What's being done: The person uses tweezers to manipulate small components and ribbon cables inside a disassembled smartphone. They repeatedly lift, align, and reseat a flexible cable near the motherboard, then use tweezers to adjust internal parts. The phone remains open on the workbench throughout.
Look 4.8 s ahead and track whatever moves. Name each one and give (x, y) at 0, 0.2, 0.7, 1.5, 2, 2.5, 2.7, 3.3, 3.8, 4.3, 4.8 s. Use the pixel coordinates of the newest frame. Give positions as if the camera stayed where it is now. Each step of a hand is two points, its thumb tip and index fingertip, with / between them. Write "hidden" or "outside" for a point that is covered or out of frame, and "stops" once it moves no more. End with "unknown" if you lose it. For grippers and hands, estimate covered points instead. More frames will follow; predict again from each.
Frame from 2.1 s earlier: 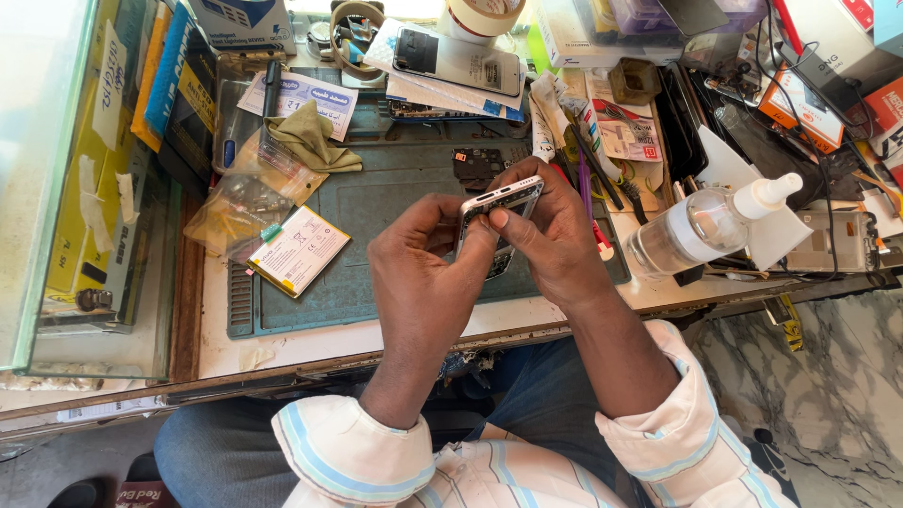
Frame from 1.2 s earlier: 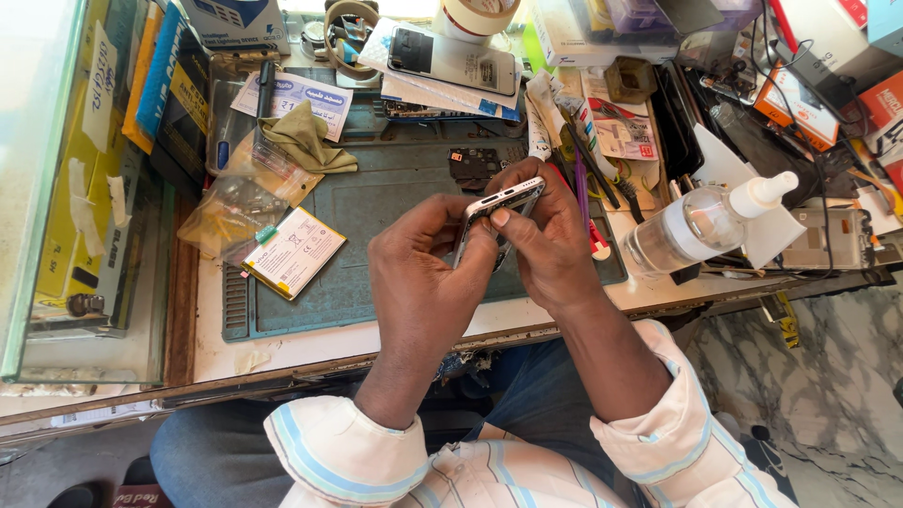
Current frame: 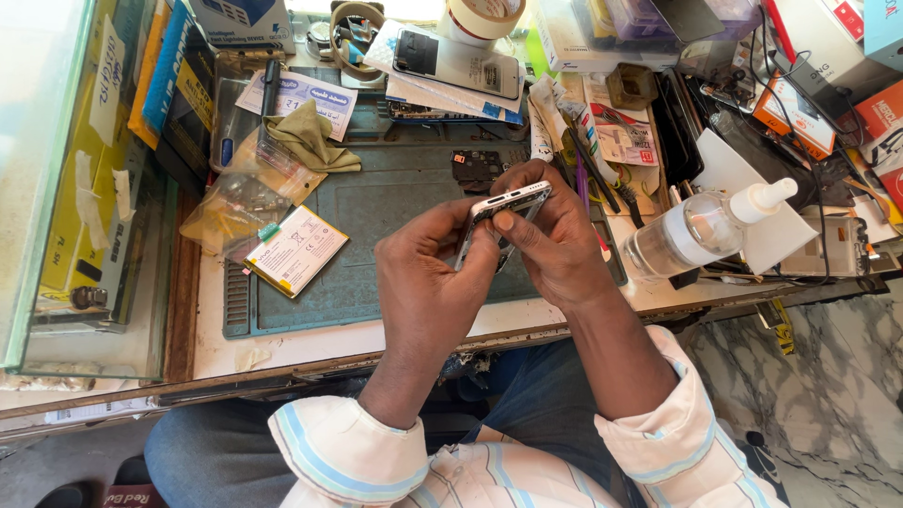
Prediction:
opened white smartphone with exposed circuit boards: (501, 230) (500, 227) (496, 226) (497, 224) (493, 226) (478, 311) (474, 319) (477, 311) (479, 311) (480, 309) (476, 337)
left hand: (485, 226)/(489, 204) (483, 223)/(485, 202) (486, 224)/(485, 200) (490, 218)/(493, 195) (475, 189)/(482, 175) (469, 299)/(464, 251) (464, 316)/(460, 268) (467, 329)/(461, 260) (470, 327)/(467, 254) (471, 325)/(468, 255) (469, 317)/(470, 273)
right hand: (502, 220)/(511, 199) (507, 218)/(506, 189) (506, 214)/(509, 184) (512, 202)/(513, 179) (522, 185)/(514, 161) (509, 255)/(496, 235) (502, 275)/(492, 250) (498, 277)/(491, 258) (500, 277)/(492, 257) (497, 273)/(493, 259) (507, 274)/(498, 246)

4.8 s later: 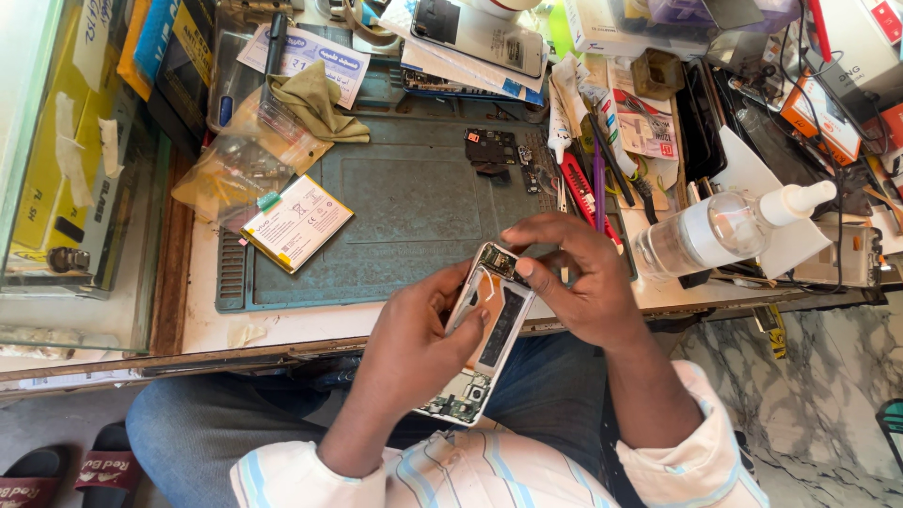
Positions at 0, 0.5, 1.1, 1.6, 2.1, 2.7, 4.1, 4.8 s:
right hand: (522, 269)/(515, 238) (519, 284)/(505, 271) (510, 282)/(506, 269) (513, 279)/(517, 267) (506, 277)/(515, 263) (504, 276)/(517, 259) (508, 283)/(509, 260) (515, 276)/(494, 244)

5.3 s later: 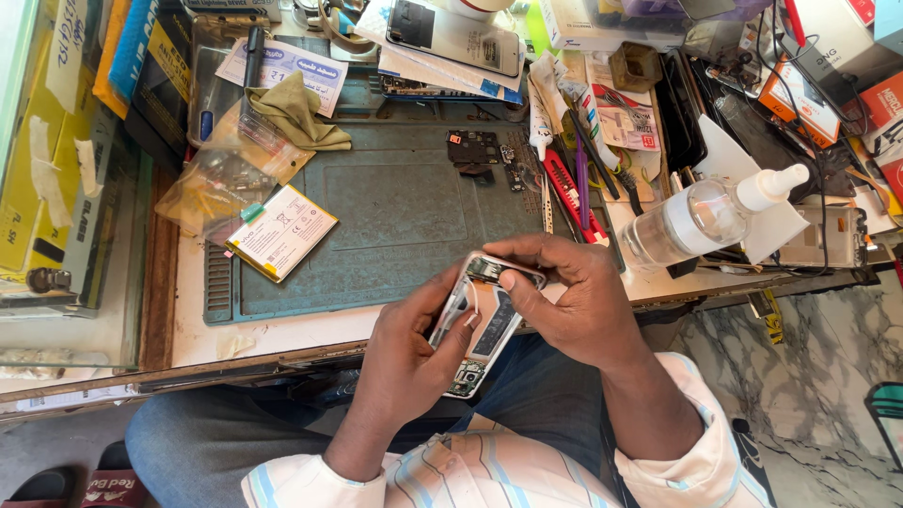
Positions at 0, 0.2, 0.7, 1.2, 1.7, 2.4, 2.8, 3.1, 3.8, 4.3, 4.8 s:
left hand: (475, 316)/(471, 260) (478, 321)/(477, 263) (486, 319)/(483, 275) (480, 305)/(482, 265) (478, 288)/(477, 267) (475, 292)/(477, 277) (471, 283)/(479, 280) (456, 280)/(481, 281) (479, 289)/(477, 290) (473, 286)/(474, 286) (471, 286)/(477, 285)

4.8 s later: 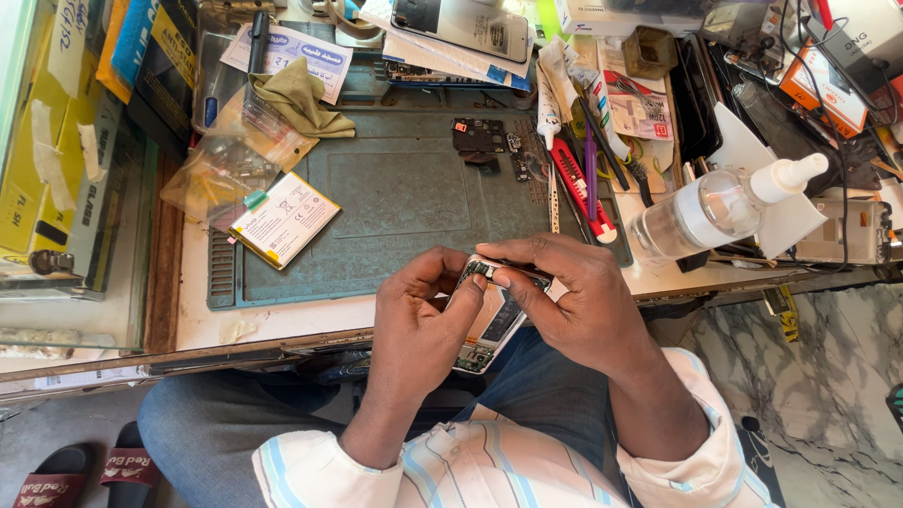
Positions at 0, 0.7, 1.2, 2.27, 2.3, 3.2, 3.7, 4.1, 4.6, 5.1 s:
left hand: (477, 279)/(483, 277) (479, 274)/(483, 268) (483, 275)/(488, 263) (454, 261)/(475, 249) (455, 261)/(475, 248) (469, 258)/(473, 250) (456, 259)/(471, 245) (453, 266)/(475, 249) (455, 256)/(474, 248) (450, 254)/(469, 244)
right hand: (495, 278)/(486, 248) (504, 284)/(491, 245) (499, 276)/(492, 244) (511, 254)/(496, 224) (511, 254)/(496, 223) (517, 256)/(496, 229) (517, 250)/(499, 224) (519, 250)/(502, 223) (515, 250)/(496, 225) (513, 245)/(490, 224)

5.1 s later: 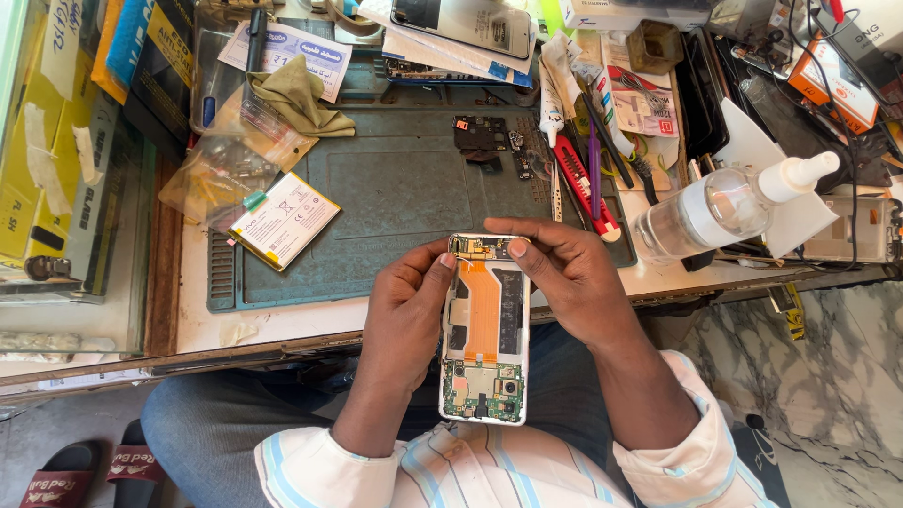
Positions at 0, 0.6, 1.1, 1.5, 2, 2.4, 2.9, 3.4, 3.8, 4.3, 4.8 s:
left hand: (450, 256)/(469, 245) (461, 259)/(475, 244) (459, 258)/(466, 242) (459, 258)/(466, 242) (462, 260)/(467, 245) (465, 261)/(472, 240) (471, 267)/(470, 240) (480, 278)/(473, 238) (472, 271)/(468, 239) (474, 272)/(470, 248) (477, 278)/(472, 250)
right hand: (513, 247)/(490, 225) (514, 249)/(493, 226) (513, 269)/(501, 233) (492, 290)/(493, 260) (509, 270)/(506, 255) (508, 266)/(508, 255) (510, 268)/(508, 252) (514, 261)/(513, 247) (509, 272)/(510, 256) (496, 277)/(511, 263) (499, 273)/(509, 260)

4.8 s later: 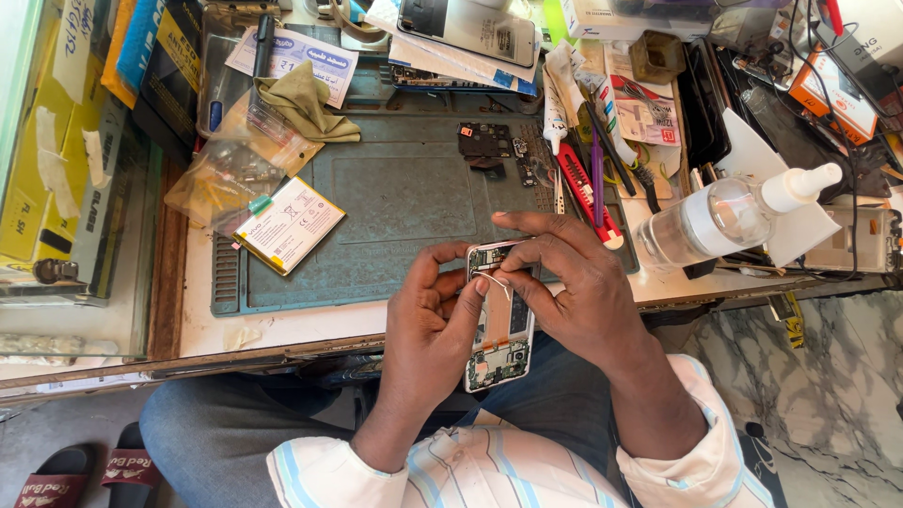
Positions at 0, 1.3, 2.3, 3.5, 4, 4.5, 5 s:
opened white smartphone with exposed circuit boards: (499, 316) (499, 319) (500, 321) (509, 329) (509, 332) (506, 335) (503, 338)
left hand: (482, 282)/(477, 255) (484, 290)/(479, 267) (486, 289)/(479, 264) (472, 288)/(479, 260) (476, 290)/(486, 265) (478, 286)/(483, 273) (472, 284)/(477, 275)
right hand: (504, 278)/(514, 265) (500, 277)/(514, 267) (502, 282)/(507, 272) (491, 298)/(506, 281) (496, 295)/(507, 279) (492, 303)/(500, 285) (490, 305)/(499, 291)

